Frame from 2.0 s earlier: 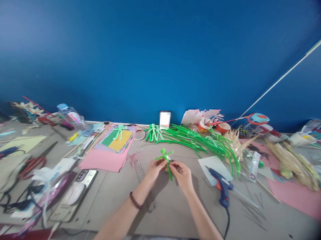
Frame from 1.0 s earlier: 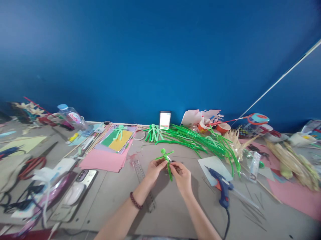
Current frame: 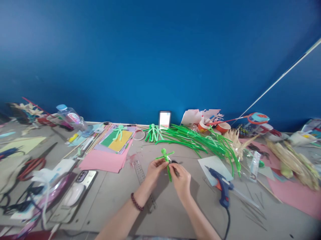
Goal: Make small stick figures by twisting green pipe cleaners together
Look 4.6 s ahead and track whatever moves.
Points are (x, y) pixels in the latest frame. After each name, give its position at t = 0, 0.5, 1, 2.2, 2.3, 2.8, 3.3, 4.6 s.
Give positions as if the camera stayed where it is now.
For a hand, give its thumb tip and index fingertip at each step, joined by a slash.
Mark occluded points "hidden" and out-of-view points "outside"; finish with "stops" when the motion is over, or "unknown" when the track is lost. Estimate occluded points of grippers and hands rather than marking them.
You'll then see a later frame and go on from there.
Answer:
left hand: (168, 163)/(166, 161) (169, 163)/(168, 160) (170, 165)/(169, 162) (172, 165)/(172, 169) (173, 166)/(172, 169) (172, 167)/(171, 173) (173, 168)/(170, 174) (174, 168)/(174, 172)

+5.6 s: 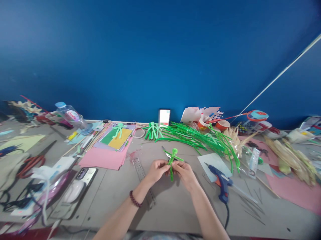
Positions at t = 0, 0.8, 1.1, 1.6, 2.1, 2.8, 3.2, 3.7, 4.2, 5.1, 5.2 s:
left hand: (173, 166)/(170, 171) (173, 166)/(171, 170) (173, 166)/(171, 171) (168, 166)/(167, 173) (172, 163)/(172, 167) (171, 164)/(169, 160) (168, 161)/(171, 161) (163, 159)/(163, 153) (170, 161)/(169, 157) (171, 164)/(174, 163) (172, 164)/(174, 163)
right hand: (172, 163)/(171, 167) (172, 164)/(171, 168) (171, 163)/(171, 168) (171, 164)/(170, 165) (173, 160)/(170, 163) (173, 161)/(173, 165) (173, 161)/(174, 164) (177, 159)/(177, 157) (178, 159)/(175, 157) (177, 159)/(173, 159) (177, 160)/(173, 160)

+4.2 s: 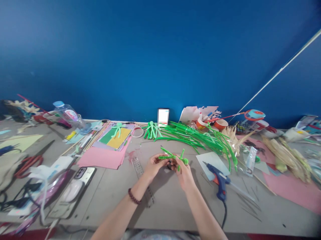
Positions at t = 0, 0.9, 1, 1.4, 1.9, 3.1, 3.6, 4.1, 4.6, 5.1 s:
green pipe cleaner stick figure: (174, 158) (173, 161) (173, 160) (174, 159) (176, 158) (175, 156) (176, 158) (174, 156) (168, 159) (166, 159)
left hand: (168, 160)/(167, 156) (170, 163)/(173, 162) (170, 163)/(173, 162) (166, 160)/(166, 156) (168, 162)/(167, 151) (166, 160)/(166, 156) (174, 170)/(169, 164) (173, 167)/(170, 164) (170, 161)/(169, 161) (167, 158)/(165, 163)
right hand: (176, 158)/(174, 156) (176, 158)/(172, 158) (175, 159)/(172, 159) (177, 158)/(174, 157) (179, 157)/(178, 157) (174, 160)/(174, 155) (174, 161)/(173, 160) (174, 159)/(172, 156) (172, 163)/(169, 162) (171, 163)/(167, 162)

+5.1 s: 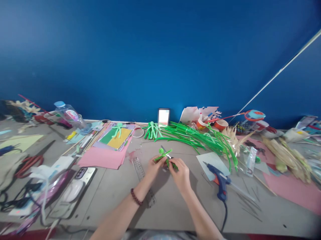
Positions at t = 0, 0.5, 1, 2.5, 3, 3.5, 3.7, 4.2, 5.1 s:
green pipe cleaner stick figure: (167, 159) (164, 155) (160, 135) (160, 135) (160, 136) (160, 136) (160, 136) (160, 138) (162, 142)
left hand: (167, 158)/(166, 163) (163, 154)/(164, 157) (161, 137)/(161, 138) unknown
right hand: (171, 163)/(168, 162) (168, 158)/(165, 158) (163, 138)/(160, 139) (163, 139)/(161, 139) (163, 140)/(162, 140) (163, 139)/(161, 138) (162, 139)/(161, 139) (163, 140)/(162, 142) (164, 140)/(164, 143)

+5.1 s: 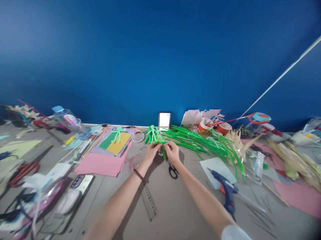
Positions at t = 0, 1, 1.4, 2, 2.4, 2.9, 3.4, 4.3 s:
left hand: (162, 144)/(160, 148) (163, 144)/(160, 151) (163, 143)/(162, 144) (163, 144)/(162, 146) (164, 143)/(162, 145) (164, 143)/(163, 143) (164, 144)/(165, 143) (163, 142)/(164, 145)

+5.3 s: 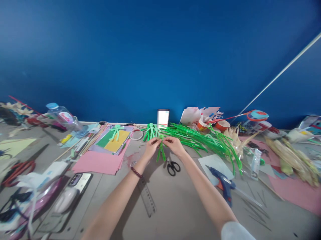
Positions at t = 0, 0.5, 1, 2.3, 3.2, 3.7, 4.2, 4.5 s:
right hand: (163, 141)/(163, 142) (163, 140)/(163, 141) (164, 139)/(164, 140) (166, 136)/(169, 140) (165, 138)/(167, 140) (167, 137)/(173, 140) (166, 137)/(170, 140) (166, 138)/(169, 140)

